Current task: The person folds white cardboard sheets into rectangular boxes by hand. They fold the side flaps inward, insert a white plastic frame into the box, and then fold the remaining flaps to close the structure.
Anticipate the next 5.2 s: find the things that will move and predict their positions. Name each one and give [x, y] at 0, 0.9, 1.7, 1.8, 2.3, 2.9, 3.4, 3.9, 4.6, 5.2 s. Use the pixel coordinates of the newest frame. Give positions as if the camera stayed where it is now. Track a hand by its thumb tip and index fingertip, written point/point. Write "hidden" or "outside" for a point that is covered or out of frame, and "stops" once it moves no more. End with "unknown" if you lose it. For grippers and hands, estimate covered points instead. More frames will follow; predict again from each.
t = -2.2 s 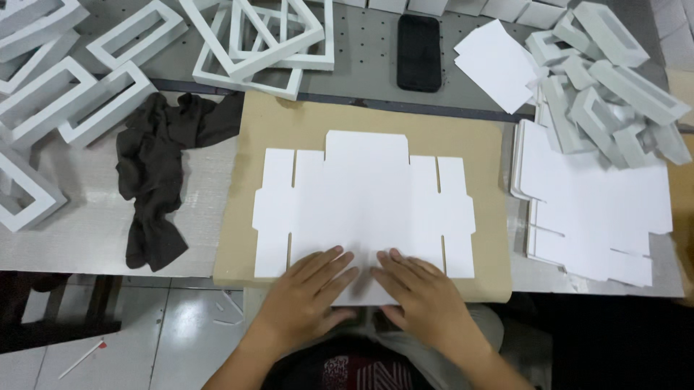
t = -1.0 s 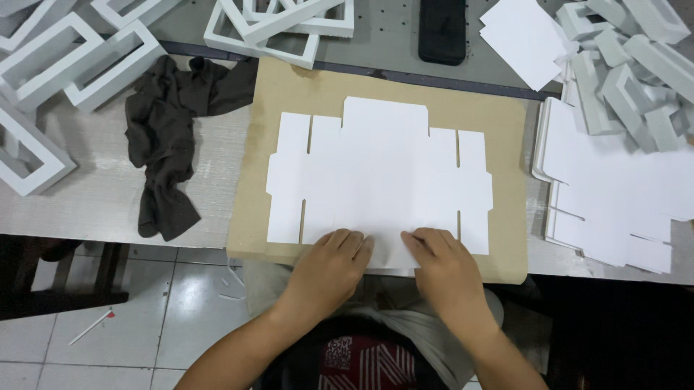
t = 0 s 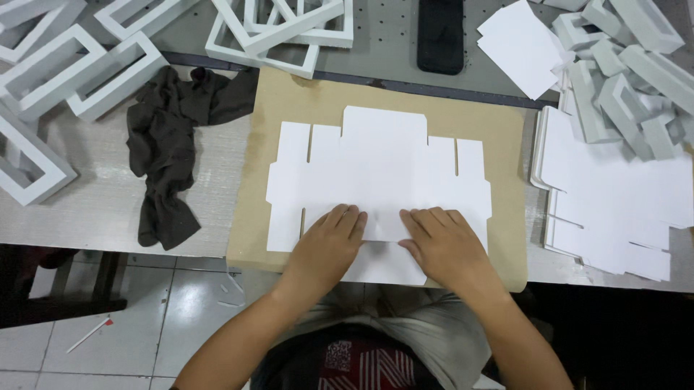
white die-cut cardboard box sheet: [381, 182] [384, 166] [382, 173] stops
left hand: [354, 241]/[363, 218] [355, 194]/[360, 173] [382, 222]/[374, 182] [382, 222]/[375, 182] [389, 225]/[374, 184] stops
right hand: [401, 242]/[404, 218] [408, 200]/[405, 177] [391, 218]/[402, 187] [390, 218]/[402, 188] [386, 223]/[402, 189] stops

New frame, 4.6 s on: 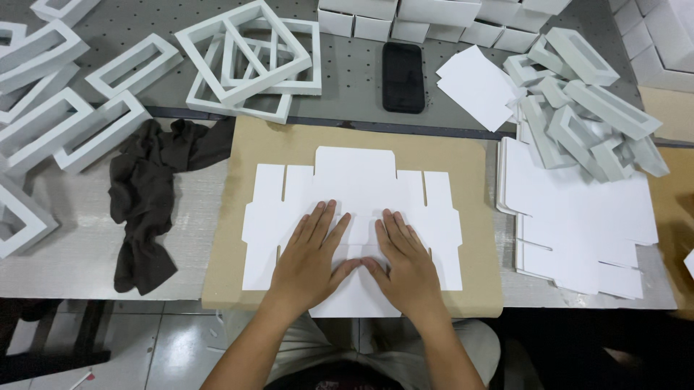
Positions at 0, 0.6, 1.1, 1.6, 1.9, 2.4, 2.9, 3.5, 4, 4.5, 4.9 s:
white die-cut cardboard box sheet: [355, 208] [354, 208] [354, 208] [354, 208] [354, 208] [355, 208] [355, 208] [356, 207] [362, 213] [342, 229] [354, 227]
left hand: [362, 261]/[346, 217] [361, 261]/[346, 217] [361, 260]/[346, 216] [363, 260]/[346, 217] [362, 261]/[346, 218] [363, 260]/[350, 219] [363, 254]/[354, 219] [345, 246]/[358, 233] [268, 269]/[227, 222] [273, 282]/[280, 277] [310, 298]/[322, 279]
right hand: [361, 258]/[377, 222] [361, 259]/[377, 222] [361, 258]/[377, 221] [361, 258]/[377, 221] [362, 259]/[377, 221] [362, 258]/[377, 222] [364, 254]/[375, 221] [375, 249]/[368, 238] [404, 240]/[385, 243] [417, 277]/[425, 265] [384, 316]/[395, 306]

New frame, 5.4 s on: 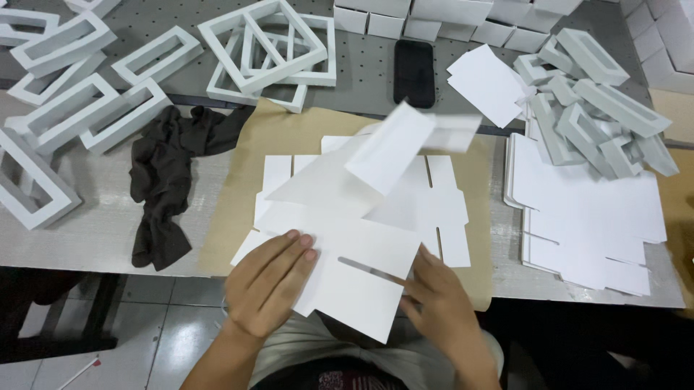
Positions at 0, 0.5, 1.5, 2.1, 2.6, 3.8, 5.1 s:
white die-cut cardboard box sheet: [363, 206] [349, 198] [364, 187] [366, 179] [365, 175] [366, 160] [363, 188]
left hand: [312, 246]/[313, 251] [334, 250]/[337, 254] [343, 269]/[359, 259] [345, 252]/[366, 224] [357, 251]/[355, 232] [359, 208]/[370, 194] [338, 245]/[347, 237]
right hand: [395, 293]/[391, 276] [413, 293]/[411, 264] [457, 268]/[452, 261] [461, 209]/[472, 181] [383, 257]/[382, 236] [372, 205]/[384, 177] [485, 203]/[464, 207]

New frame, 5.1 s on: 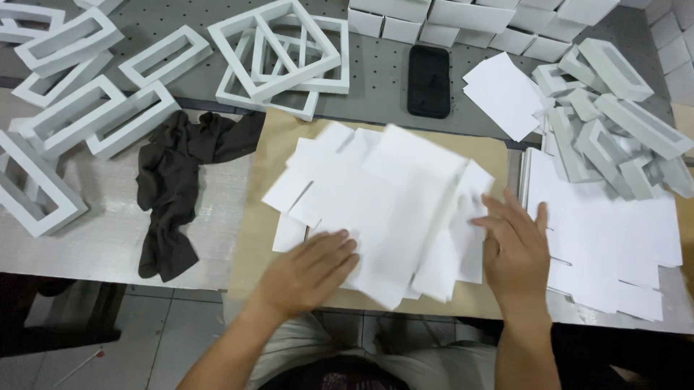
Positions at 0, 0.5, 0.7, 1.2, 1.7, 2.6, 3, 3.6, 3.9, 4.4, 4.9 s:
white die-cut cardboard box sheet: [374, 208] [382, 219] [382, 219] [387, 215] [389, 210] [391, 202] [391, 201] [389, 203] [392, 209] [395, 199] [394, 202]
left hand: [346, 266]/[357, 259] [371, 281]/[387, 269] [368, 273]/[399, 251] [374, 280]/[376, 242] [353, 251]/[368, 238] [384, 245]/[383, 214] [373, 245]/[385, 212] [358, 248]/[382, 207] [250, 234]/[288, 192] [361, 273]/[363, 270] [371, 291]/[381, 290]
right hand: [499, 225]/[477, 229] [418, 301]/[406, 270] [433, 293]/[408, 270] [405, 273]/[404, 243] [410, 249]/[411, 243] [387, 254]/[397, 223] [392, 254]/[399, 218] [398, 237]/[401, 211] [431, 252]/[423, 248] [396, 289]/[368, 278] [505, 243]/[499, 217]

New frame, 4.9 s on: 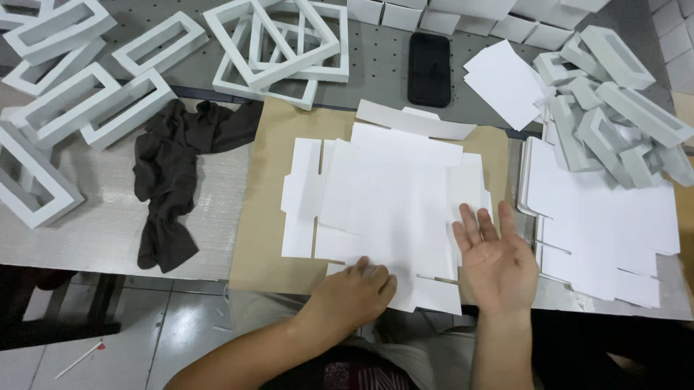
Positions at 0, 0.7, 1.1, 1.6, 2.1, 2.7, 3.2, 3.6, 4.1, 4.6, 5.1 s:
white die-cut cardboard box sheet: [396, 193] [398, 177] [395, 172] [396, 176] [397, 166] [398, 167] [396, 168] [388, 184] stops
left hand: [373, 282]/[383, 281] [393, 251]/[394, 238] [384, 237]/[383, 236] [378, 252]/[389, 234] [386, 214]/[403, 197] [402, 213]/[411, 197] [402, 219]/[411, 196] [401, 245]/[400, 251] [402, 253]/[398, 250] [398, 252]/[416, 232] [398, 252]/[420, 227]
right hand: [508, 233]/[502, 207] [416, 254]/[413, 222] [411, 239]/[421, 204] [411, 259]/[407, 233] [420, 212]/[415, 211] [411, 210]/[414, 185] [421, 214]/[419, 189] [442, 246]/[493, 224] [423, 250]/[481, 228] [436, 243]/[444, 244] [432, 247]/[443, 250]

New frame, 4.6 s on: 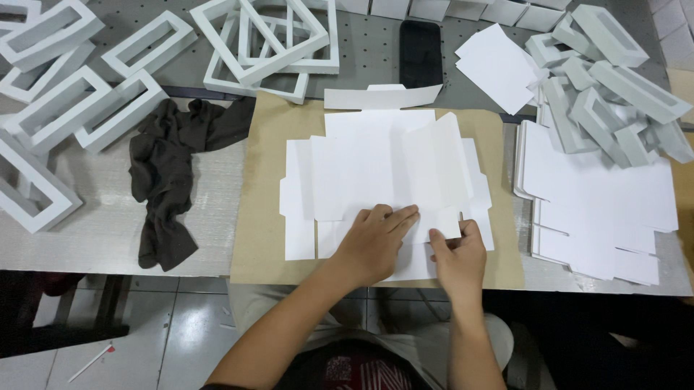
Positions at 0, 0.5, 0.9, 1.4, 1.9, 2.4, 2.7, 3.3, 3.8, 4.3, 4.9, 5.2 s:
white die-cut cardboard box sheet: [382, 173] [380, 172] [380, 173] [380, 173] [380, 173] [381, 170] [387, 148] [382, 176] [367, 198] stops
left hand: [397, 240]/[414, 220] [397, 240]/[417, 215] [399, 247]/[393, 222] [393, 241]/[390, 227] [374, 249]/[377, 218] [376, 242]/[384, 211] [386, 234]/[389, 200] [391, 255]/[393, 223] [393, 241]/[410, 220] [393, 242]/[408, 219] [394, 244]/[412, 214] [393, 244]/[413, 222]
right hand: [434, 230]/[443, 230] [431, 235]/[441, 237] [415, 238]/[413, 231] [419, 256]/[400, 231] [409, 252]/[396, 232] [420, 235]/[417, 204] [426, 214]/[452, 193] [468, 201]/[501, 179] [447, 251]/[427, 233] [442, 243]/[422, 230] [432, 219]/[447, 199] [428, 218]/[427, 218]

